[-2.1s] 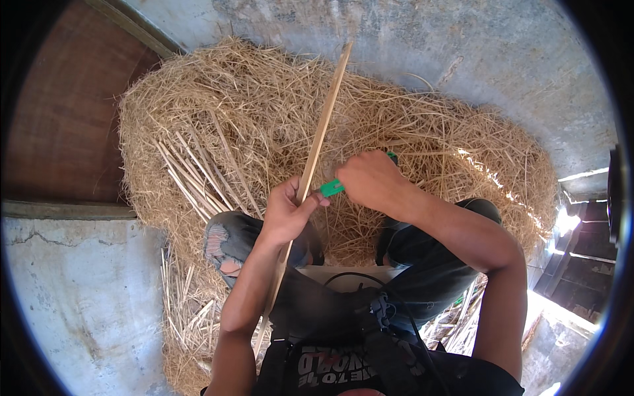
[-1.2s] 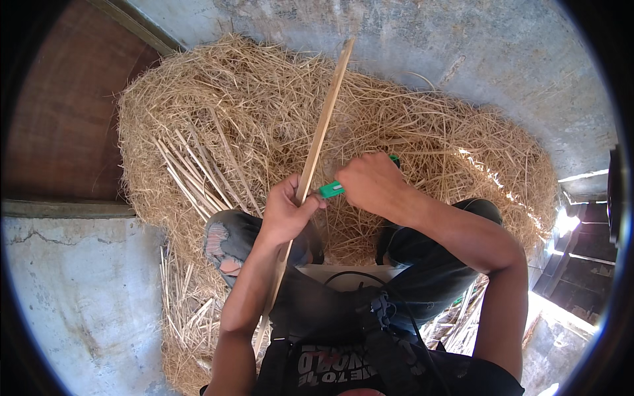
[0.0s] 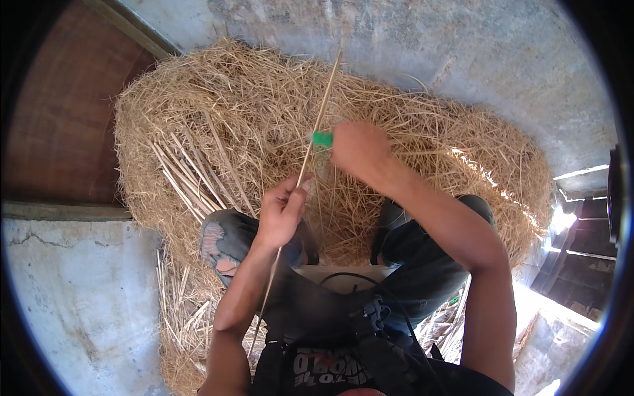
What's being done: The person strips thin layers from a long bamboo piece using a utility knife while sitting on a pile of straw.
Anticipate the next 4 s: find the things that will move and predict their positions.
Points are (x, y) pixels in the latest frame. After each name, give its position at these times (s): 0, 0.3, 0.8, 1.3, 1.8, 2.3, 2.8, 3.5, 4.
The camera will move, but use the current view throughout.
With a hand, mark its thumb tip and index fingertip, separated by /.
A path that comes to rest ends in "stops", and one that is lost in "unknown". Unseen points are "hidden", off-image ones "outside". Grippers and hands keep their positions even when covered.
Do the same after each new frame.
long bamboo strip: (296, 190) (296, 191) (303, 204) (297, 192) (298, 195) (304, 196) (293, 197) (297, 203) (290, 197)
green utility knife: (331, 141) (322, 171) (424, 74) (324, 182) (330, 163) (411, 79) (322, 184) (349, 155) (330, 161)
left hand: (305, 186)/(312, 178) (304, 191)/(309, 182) (310, 204)/(315, 191) (301, 190)/(314, 187) (304, 194)/(318, 190) (312, 197)/(322, 190) (305, 195)/(307, 186) (314, 198)/(309, 190) (306, 187)/(299, 174)
right hand: (342, 152)/(346, 149) (337, 180)/(340, 174) (423, 84)/(429, 90) (334, 189)/(339, 185) (341, 170)/(348, 165) (408, 90)/(412, 96) (334, 191)/(338, 185) (357, 166)/(362, 162) (343, 164)/(347, 161)

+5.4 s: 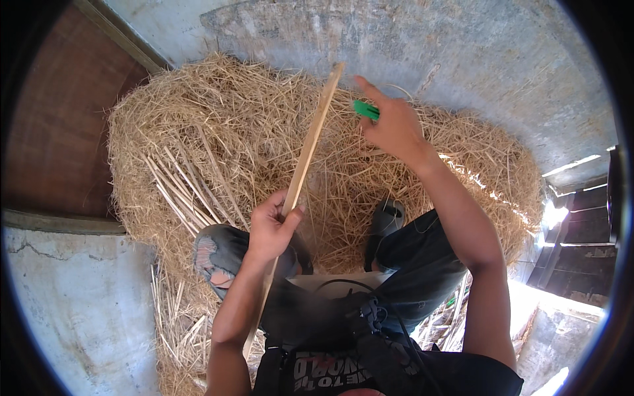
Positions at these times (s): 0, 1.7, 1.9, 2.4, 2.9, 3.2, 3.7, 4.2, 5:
long bamboo strip: (288, 210) (289, 206) (295, 210) (294, 210) (294, 208) (290, 212) (295, 208) (271, 200) (271, 131)
green utility knife: (372, 113) (320, 167) (356, 111) (348, 121) (353, 140) (331, 147) (323, 174) (409, 87) (332, 124)
left hand: (300, 208)/(299, 198) (296, 208)/(305, 201) (301, 214)/(311, 207) (300, 215)/(309, 210) (298, 210)/(313, 211) (295, 215)/(309, 214) (299, 210)/(312, 210) (279, 205)/(293, 200) (236, 175)/(245, 147)
right hand: (369, 121)/(359, 84) (334, 172)/(336, 168) (365, 124)/(368, 122) (357, 134)/(360, 131) (358, 152)/(364, 151) (340, 160)/(346, 156) (336, 184)/(339, 179) (401, 98)/(408, 105) (295, 108)/(295, 124)

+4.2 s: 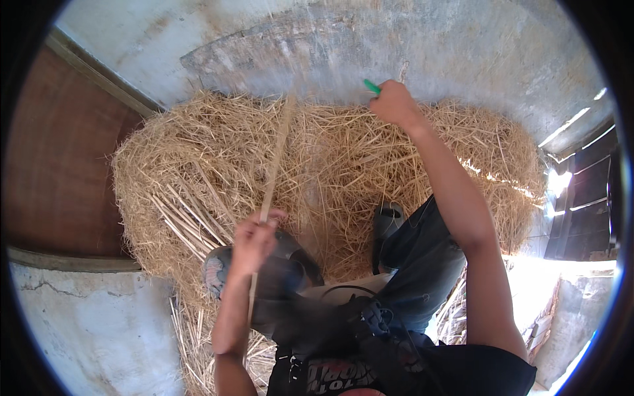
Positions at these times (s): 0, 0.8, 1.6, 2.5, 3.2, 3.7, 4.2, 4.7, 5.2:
long bamboo strip: (263, 218) (248, 157) (362, 90) (240, 116) (228, 123) (272, 137) (266, 153) (225, 184) (247, 187)
green utility knife: (377, 90) (301, 141) (392, 69) (288, 199) (269, 176) (296, 103) (293, 102) (310, 86) (279, 173)
left hand: (271, 222)/(284, 215) (224, 197)/(229, 174) (319, 209)/(318, 188) (273, 210)/(270, 195) (268, 218)/(255, 198) (277, 275)/(267, 251) (260, 283)/(255, 258) (235, 289)/(242, 271) (254, 306)/(251, 286)
right hand: (372, 102)/(380, 108) (263, 133)/(269, 147) (367, 46)/(367, 48) (294, 198)/(298, 194) (277, 167)/(282, 168) (302, 99)/(306, 104) (300, 99)/(303, 104) (307, 101)/(314, 104) (291, 183)/(295, 178)

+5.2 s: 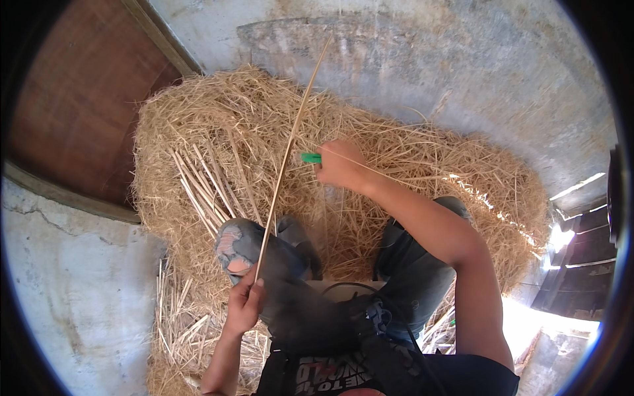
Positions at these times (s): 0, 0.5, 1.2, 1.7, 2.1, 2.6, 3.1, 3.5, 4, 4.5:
long bamboo strip: (284, 163) (283, 174) (292, 180) (300, 190) (296, 183) (305, 169) (293, 180) stops
green utility knife: (318, 158) (310, 158) (314, 148) (347, 117) (334, 123) (351, 113) (322, 157) (317, 161) (319, 143) (314, 165)
left hand: (260, 282)/(261, 262) (265, 293)/(264, 272) (266, 288)/(274, 272) (272, 302)/(270, 280) (284, 264)/(282, 237) (305, 176)/(312, 167) (294, 188)/(299, 183) (296, 193)/(295, 182) (286, 191)/(299, 184) (292, 193)/(296, 184)
right hand: (327, 170)/(331, 167) (315, 166)/(319, 167) (323, 155)/(324, 156) (323, 109)/(328, 117) (308, 115)/(311, 128) (333, 117)/(344, 119) (316, 163)/(332, 166) (316, 170)/(330, 169) (320, 159)/(330, 163) (326, 175)/(331, 173)

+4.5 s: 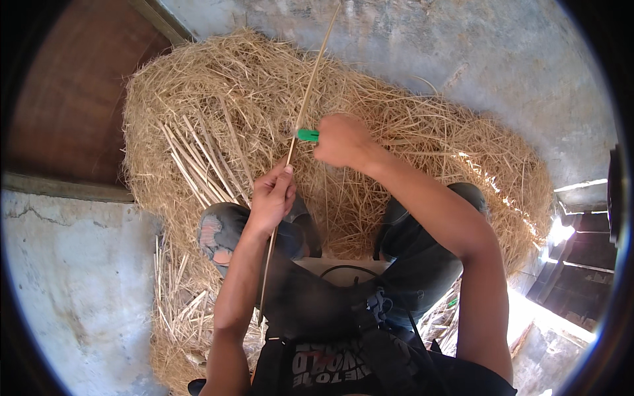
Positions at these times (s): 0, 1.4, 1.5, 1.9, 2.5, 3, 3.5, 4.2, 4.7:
long bamboo strip: (290, 156) (298, 151) (293, 153) (289, 154) (311, 153) (282, 166) (288, 167) (42, 196) (261, 193)
green utility knife: (315, 136) (349, 90) (337, 91) (334, 97) (341, 103) (323, 125) (316, 132) (322, 121) (310, 147)
right hand: (327, 148)/(333, 145) (322, 84)/(323, 89) (316, 96)/(320, 102) (309, 104)/(319, 111) (313, 90)/(320, 112) (324, 141)/(332, 137) (321, 146)/(328, 143) (316, 135)/(322, 127) (315, 159)/(327, 156)

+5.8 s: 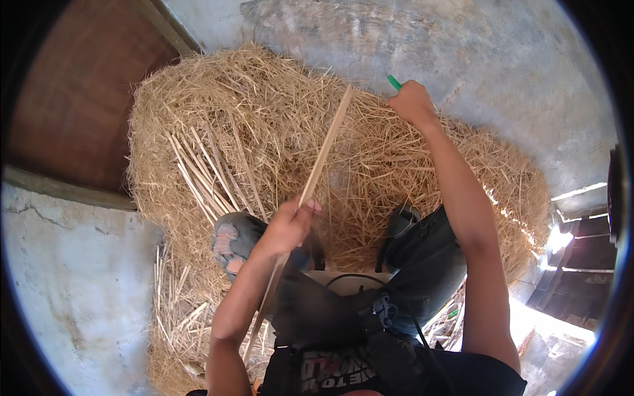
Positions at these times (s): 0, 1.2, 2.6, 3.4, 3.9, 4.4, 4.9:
green utility knife: (398, 86) (422, 85) (318, 178) (377, 111) (333, 157) (332, 172) (357, 121)
left hand: (312, 200)/(318, 211) (309, 207)/(311, 223) (300, 200)/(300, 208) (305, 204)/(301, 205) (304, 208)/(298, 207) (308, 199)/(310, 208) (314, 208)/(315, 220)
right hand: (396, 98)/(402, 106) (410, 94)/(420, 104) (333, 187)/(335, 183) (376, 123)/(383, 129) (344, 168)/(349, 166) (342, 181)/(348, 178) (366, 136)/(372, 136)

